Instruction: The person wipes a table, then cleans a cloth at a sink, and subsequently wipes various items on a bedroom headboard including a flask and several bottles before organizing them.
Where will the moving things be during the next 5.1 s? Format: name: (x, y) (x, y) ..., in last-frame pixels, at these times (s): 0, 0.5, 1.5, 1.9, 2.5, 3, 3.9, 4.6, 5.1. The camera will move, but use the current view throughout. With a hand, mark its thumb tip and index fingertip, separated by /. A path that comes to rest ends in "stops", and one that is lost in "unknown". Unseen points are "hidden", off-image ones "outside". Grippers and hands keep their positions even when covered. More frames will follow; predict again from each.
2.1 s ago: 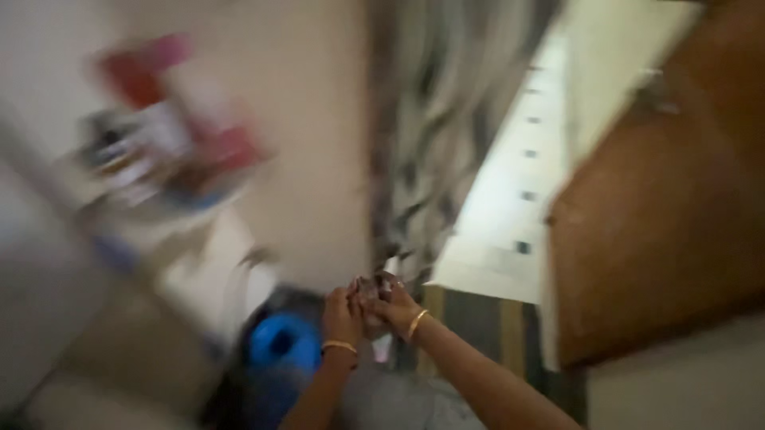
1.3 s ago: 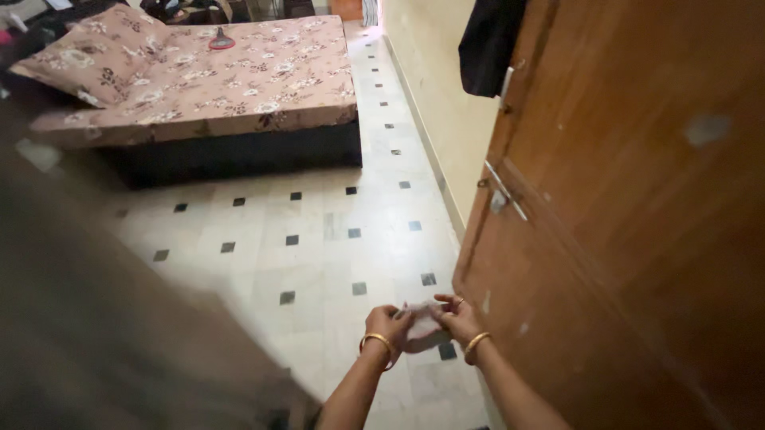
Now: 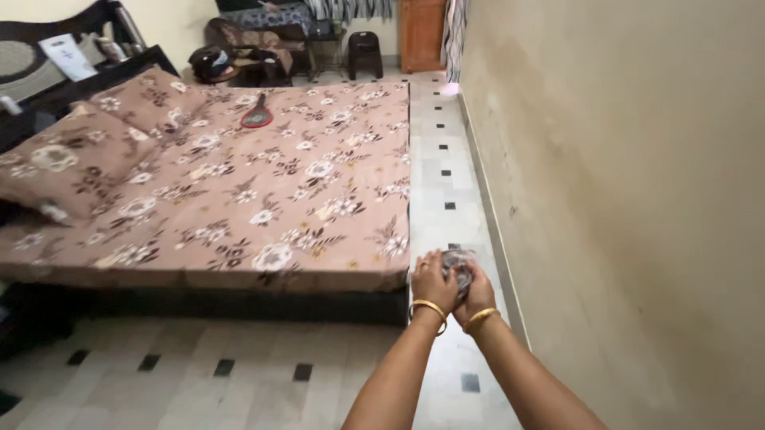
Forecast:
pink cleaning cloth: (458, 269) (430, 135) (418, 211) (421, 149) (396, 93) (360, 73) (244, 79) (114, 92) (48, 93)
left hand: (455, 266)/(436, 248) (433, 140)/(418, 132) (405, 204)/(389, 184) (414, 135)/(401, 123) (395, 91)/(385, 84) (358, 75)/(351, 75) (235, 78)/(230, 80) (121, 87)/(122, 89) (32, 87)/(27, 92)
right hand: (465, 261)/(449, 256) (436, 127)/(422, 128) (419, 191)/(415, 195) (424, 137)/(423, 142) (395, 81)/(393, 90) (357, 66)/(355, 70) (243, 78)/(244, 83) (112, 96)/(108, 100) (46, 85)/(37, 87)

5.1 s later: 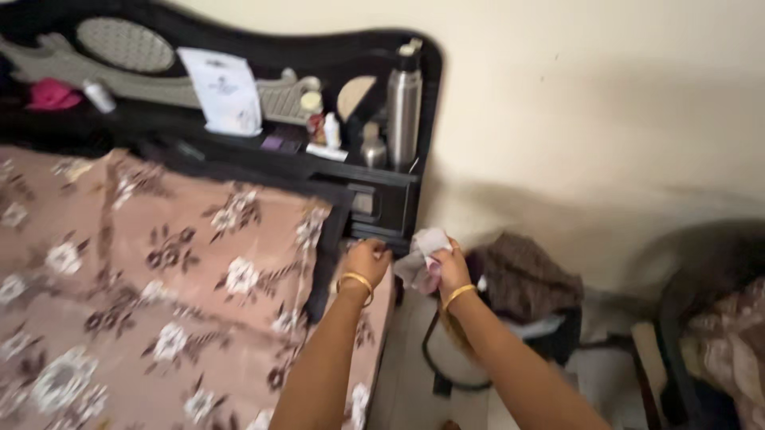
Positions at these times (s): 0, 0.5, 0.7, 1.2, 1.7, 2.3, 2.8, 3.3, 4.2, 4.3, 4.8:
pink cleaning cloth: (422, 259) (459, 199) (457, 201) (455, 192) (432, 162) (394, 16) (247, 26) (350, 19) (424, 128) (419, 106) (421, 104)
steel flask cap: (373, 153) (373, 153) (373, 153) (373, 153) (373, 153) (373, 153) (370, 149) (367, 144) (410, 59) (407, 63) (407, 73)
left hand: (390, 251)/(383, 245) (388, 171)/(381, 168) (416, 171)/(407, 171) (413, 172)/(412, 172) (321, 35)/(325, 29) (381, 154)/(366, 132) (378, 156)/(365, 141) (372, 146)/(356, 139) (423, 62)/(396, 50) (420, 68)/(393, 51) (396, 76)/(417, 55)
right hand: (434, 250)/(436, 232) (477, 177)/(469, 181) (476, 180)/(467, 189) (469, 175)/(462, 184) (444, 142)/(438, 150) (372, 33)/(362, 23) (254, 43)/(223, 30) (346, 20)/(335, 21) (420, 119)/(429, 114) (403, 109)/(424, 84) (401, 105)/(424, 82)

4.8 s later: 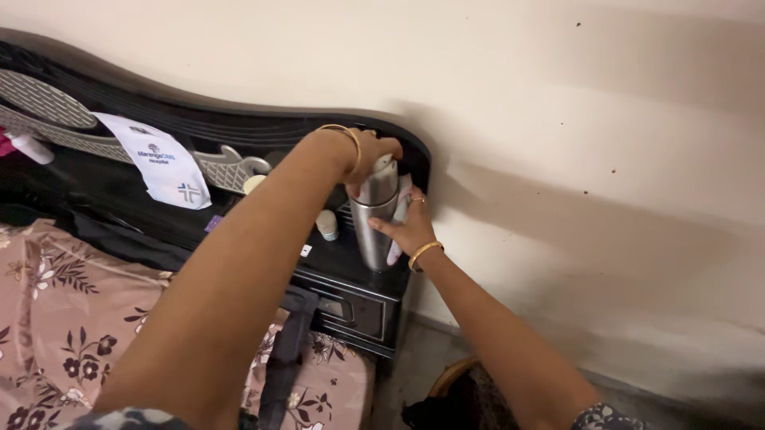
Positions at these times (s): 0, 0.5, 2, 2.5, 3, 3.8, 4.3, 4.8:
pink cleaning cloth: (400, 219) (415, 232) (397, 286) (372, 384) (331, 351) (343, 319) (376, 342) (371, 334)
drop-down headboard compartment door: (323, 305) (323, 305) (323, 305) (175, 338) (209, 339) (234, 345) stops
red jar with cream lid: (253, 185) (253, 185) (253, 185) (253, 185) (253, 185) (263, 295) (342, 295) (345, 289)
left hand: (354, 199)/(394, 157) (357, 153)/(338, 132) (288, 279)/(282, 263) (236, 386)/(230, 370) (232, 314)/(233, 298) (263, 313)/(269, 275) (345, 305)/(350, 281) (350, 300)/(353, 272)
right hand: (370, 222)/(407, 183) (400, 231)/(425, 214) (382, 294)/(392, 281) (372, 403)/(363, 372) (313, 353)/(321, 334) (357, 317)/(356, 318) (392, 332)/(392, 332) (385, 328)/(386, 327)

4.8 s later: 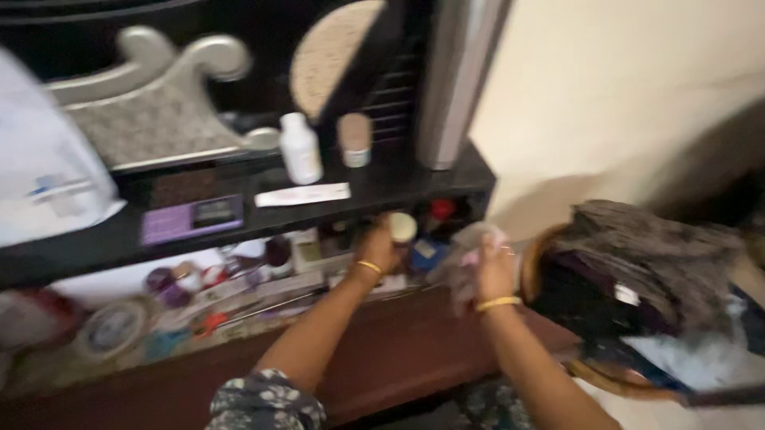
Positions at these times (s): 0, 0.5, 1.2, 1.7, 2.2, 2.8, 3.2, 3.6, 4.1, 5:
pink cleaning cloth: (470, 260) (452, 261) (441, 270) (413, 246) (422, 264) (421, 264) (424, 267) (418, 263) (443, 259) (454, 253)
red jar with cream lid: (398, 232) (128, 300) (76, 319) (86, 318) stops
small white bottle: (300, 149) (300, 149) (300, 149) (316, 153) (283, 241) (320, 271) (322, 263) (324, 255) (326, 245) (326, 245)
small beige-capped bottle: (355, 140) (355, 140) (355, 140) (355, 140) (355, 140) (355, 140) (355, 140) (355, 140) (376, 152) hidden
left hand: (405, 247)/(389, 214) (148, 317)/(130, 275) (110, 314)/(48, 281) (334, 149)/(308, 88) (288, 254)/(282, 216) (325, 288)/(320, 266) (332, 250)/(333, 247) (361, 212)/(356, 196) (385, 167)/(368, 123) (373, 238)/(377, 233)
right hand: (488, 239)/(482, 242) (470, 235)/(466, 241) (458, 249)/(454, 262) (425, 229)/(422, 237) (432, 239)/(429, 236) (429, 243)/(426, 240) (432, 244)/(428, 238) (427, 245)/(423, 241) (454, 240)/(450, 235) (473, 238)/(469, 231)

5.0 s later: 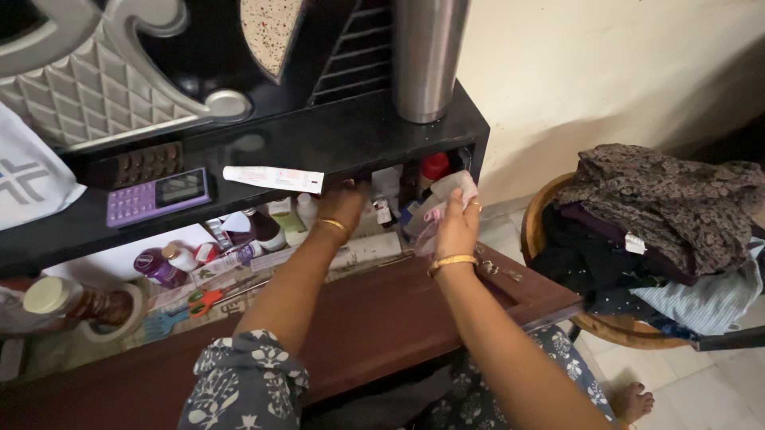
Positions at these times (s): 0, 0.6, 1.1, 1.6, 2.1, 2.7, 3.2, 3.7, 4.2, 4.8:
pink cleaning cloth: (439, 209) (437, 212) (440, 213) (434, 213) (432, 213) (427, 212) (429, 210) (393, 145) (245, 164) (244, 161)
white ointment tube: (274, 178) (274, 178) (304, 220) hidden hidden hidden hidden hidden hidden hidden
brown pill blister strip: (146, 164) (146, 164) (146, 164) (146, 164) (129, 168) (149, 197) hidden hidden hidden hidden
purple keypad phone: (158, 196) (158, 196) (158, 196) (158, 196) (254, 163) (260, 159) (260, 159) (275, 179) outside outside
white hospital plastic bag: (30, 173) (30, 173) (30, 173) (30, 173) (30, 173) (30, 173) (30, 173) (30, 173) (30, 173) outside
left hand: (356, 201)/(361, 196) (354, 218)/(366, 190) (292, 218)/(298, 202) (239, 261)/(239, 246) (222, 155)/(193, 136) (143, 221)/(120, 203) (253, 281)/(255, 267) (269, 211)/(256, 167) outside outside
right hand: (457, 191)/(454, 184) (452, 191)/(446, 190) (457, 190)/(455, 190) (447, 189)/(445, 190) (444, 193)/(440, 188) (441, 188)/(438, 184) (442, 188)/(438, 184) (364, 137)/(375, 116) (197, 195)/(191, 160) (198, 191)/(195, 152)

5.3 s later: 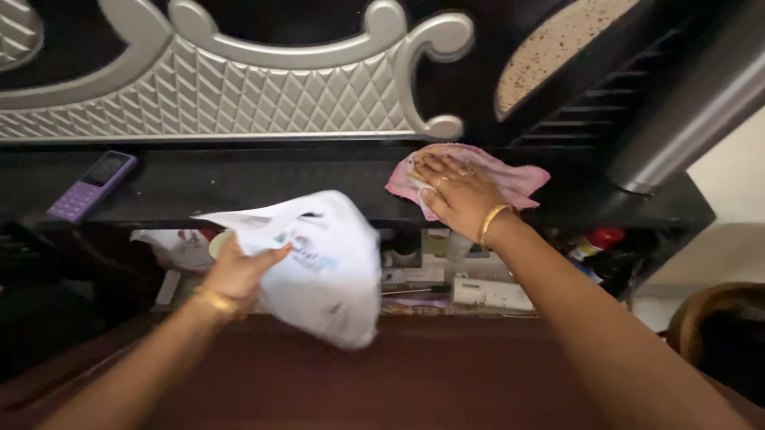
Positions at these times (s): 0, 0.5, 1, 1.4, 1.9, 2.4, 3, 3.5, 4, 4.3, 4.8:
pink cleaning cloth: (466, 179) (473, 181) (466, 180) (468, 179) (470, 180) (461, 179) (404, 200) (107, 169) (169, 164) (321, 178) (209, 194)
purple keypad phone: (92, 186) (92, 186) (92, 186) (92, 186) (107, 176) outside hidden hidden hidden hidden hidden
white hospital plastic bag: (317, 265) (341, 247) (375, 262) stops
left hand: (290, 247)/(292, 230) (317, 220)/(310, 214) (355, 281)/(354, 250) (410, 178)/(392, 129) (130, 190)/(93, 178) outside (377, 175)/(372, 160) (111, 182)/(83, 164) (225, 175)/(192, 166) (312, 216)/(284, 183) (283, 178)/(233, 162)
right hand: (426, 194)/(419, 167) (433, 195)/(426, 169) (430, 196)/(421, 169) (451, 207)/(446, 170) (447, 220)/(440, 173) (443, 217)/(433, 171) (409, 207)/(395, 194) (440, 196)/(443, 177) (430, 193)/(429, 170) (446, 194)/(438, 170) (485, 188)/(497, 143)

